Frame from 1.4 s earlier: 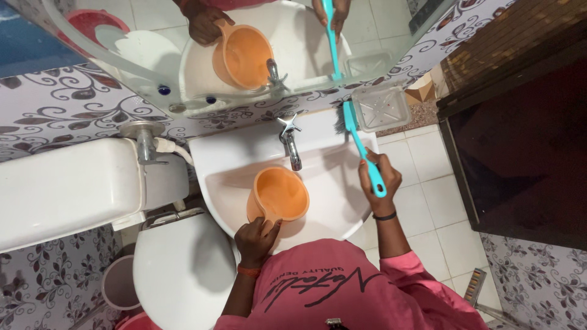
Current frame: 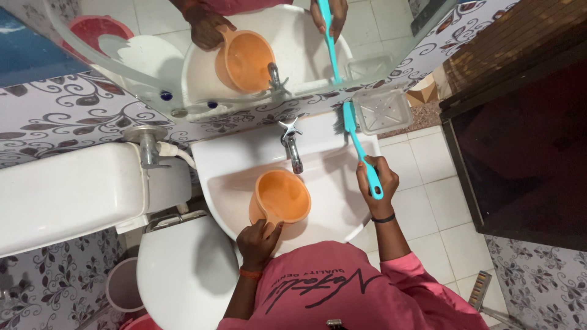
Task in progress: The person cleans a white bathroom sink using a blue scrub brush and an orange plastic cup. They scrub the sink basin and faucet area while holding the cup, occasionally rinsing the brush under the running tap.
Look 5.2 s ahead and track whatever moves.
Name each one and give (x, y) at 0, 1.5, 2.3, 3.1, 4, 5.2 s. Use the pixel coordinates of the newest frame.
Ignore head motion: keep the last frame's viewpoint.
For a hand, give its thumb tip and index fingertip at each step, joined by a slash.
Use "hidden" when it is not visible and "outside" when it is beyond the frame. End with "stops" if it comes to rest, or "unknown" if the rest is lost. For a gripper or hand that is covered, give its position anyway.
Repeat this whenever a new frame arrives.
blue scrub brush: (360, 150) (339, 178) (325, 184) (323, 190) (343, 171) (324, 167)
right hand: (360, 162)/(366, 160) (346, 190)/(349, 187) (333, 196)/(335, 191) (329, 202)/(333, 199) (348, 179)/(350, 175) (329, 175)/(332, 173)

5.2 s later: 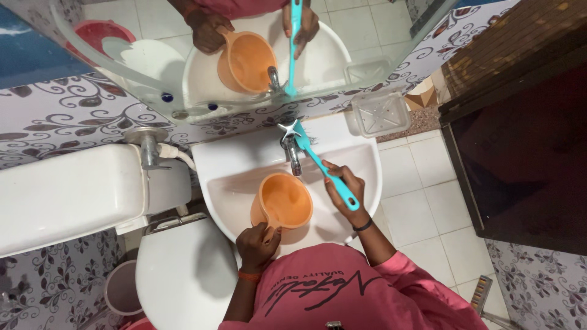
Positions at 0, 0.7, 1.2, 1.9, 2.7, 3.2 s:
blue scrub brush: (324, 169) (319, 172) (328, 174) (362, 182) (370, 177) (326, 187)
right hand: (329, 176)/(332, 174) (323, 184)/(325, 173) (333, 184)/(337, 183) (367, 191)/(370, 189) (374, 187)/(378, 184) (334, 199)/(337, 197)

